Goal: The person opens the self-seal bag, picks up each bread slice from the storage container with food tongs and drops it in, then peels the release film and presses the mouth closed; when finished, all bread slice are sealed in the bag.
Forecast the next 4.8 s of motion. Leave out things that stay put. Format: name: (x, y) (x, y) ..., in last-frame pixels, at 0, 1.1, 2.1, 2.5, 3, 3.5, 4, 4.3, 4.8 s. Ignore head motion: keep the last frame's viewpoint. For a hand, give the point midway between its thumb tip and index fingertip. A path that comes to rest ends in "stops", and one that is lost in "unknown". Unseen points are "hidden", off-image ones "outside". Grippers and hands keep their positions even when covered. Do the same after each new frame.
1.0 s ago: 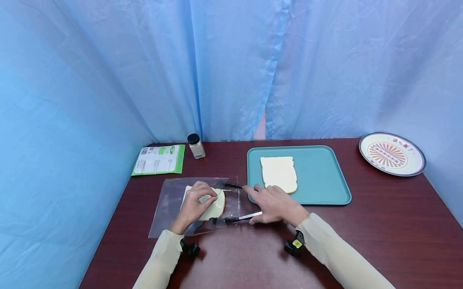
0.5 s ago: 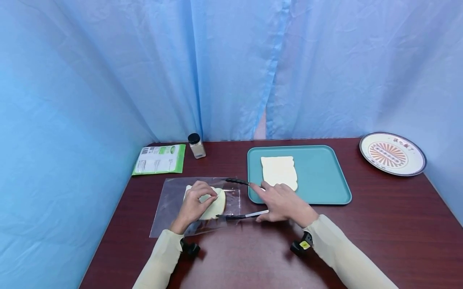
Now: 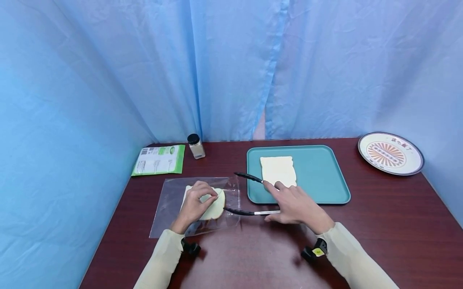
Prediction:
black-tipped metal food tongs: (271, 200) (301, 203) (297, 209) (295, 209) (292, 210) (293, 210) (295, 212) (297, 212) (301, 212)
right hand: (267, 200) (298, 199) (298, 212) (294, 211) (293, 210) (293, 210) (295, 211) (297, 213) (299, 213)

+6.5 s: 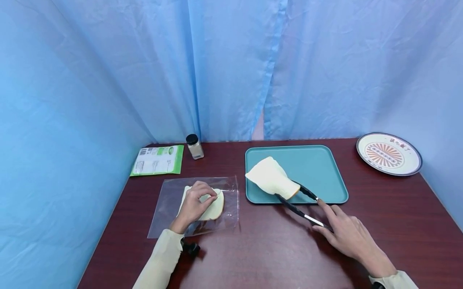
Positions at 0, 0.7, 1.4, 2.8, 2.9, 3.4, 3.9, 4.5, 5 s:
black-tipped metal food tongs: (321, 213) (316, 217) (309, 214) (288, 211) (286, 211) (278, 209) (268, 205) (260, 201) (257, 199)
slice of white bread: (271, 177) (259, 194) (251, 199) (232, 203) (230, 203) (223, 204) (217, 204) (211, 202) (209, 200)
right hand: (317, 212) (313, 216) (305, 214) (285, 211) (284, 211) (276, 208) (267, 205) (260, 202) (257, 200)

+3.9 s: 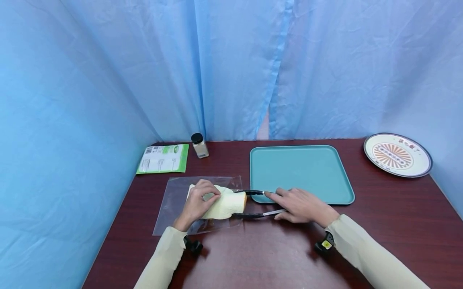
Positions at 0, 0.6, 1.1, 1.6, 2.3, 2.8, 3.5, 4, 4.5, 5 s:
black-tipped metal food tongs: (273, 205) (265, 201) (262, 199) (262, 199) (258, 200) (253, 201) stops
slice of white bread: (221, 203) (216, 201) (214, 199) (214, 199) (211, 200) (207, 201) (203, 201) (207, 203) stops
right hand: (272, 205) (265, 202) (261, 200) (261, 199) (258, 200) (254, 201) stops

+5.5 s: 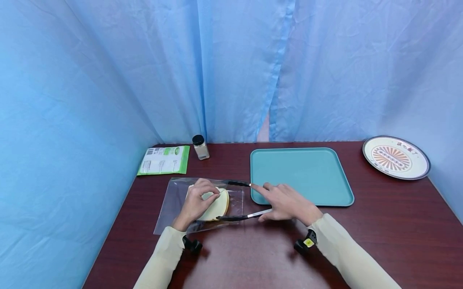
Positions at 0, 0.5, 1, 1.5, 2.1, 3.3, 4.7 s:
black-tipped metal food tongs: (259, 201) (273, 201) (295, 196) (321, 196) (356, 202) (411, 219) (409, 224)
right hand: (258, 202) (270, 201) (291, 197) (316, 195) (352, 198) (413, 215) (407, 218)

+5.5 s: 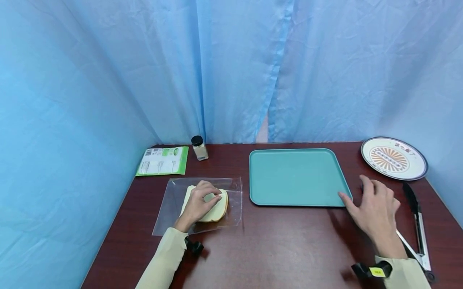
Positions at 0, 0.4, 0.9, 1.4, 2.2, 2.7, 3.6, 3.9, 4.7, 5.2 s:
left hand: (226, 194) (225, 193) (221, 186) (224, 175) (235, 172) (238, 176) (242, 179) stops
right hand: (354, 184) (320, 175) (290, 170) (267, 170) (248, 172) (244, 175) stops

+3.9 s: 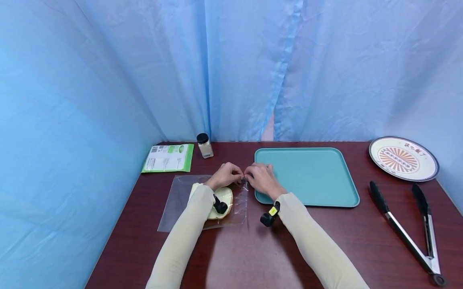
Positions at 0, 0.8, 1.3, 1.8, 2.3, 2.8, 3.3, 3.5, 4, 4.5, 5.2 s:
right hand: (248, 174) (247, 174) (247, 174) (247, 174) (248, 174) (247, 174) (247, 176) (247, 176) (247, 177) (247, 179) (250, 184)

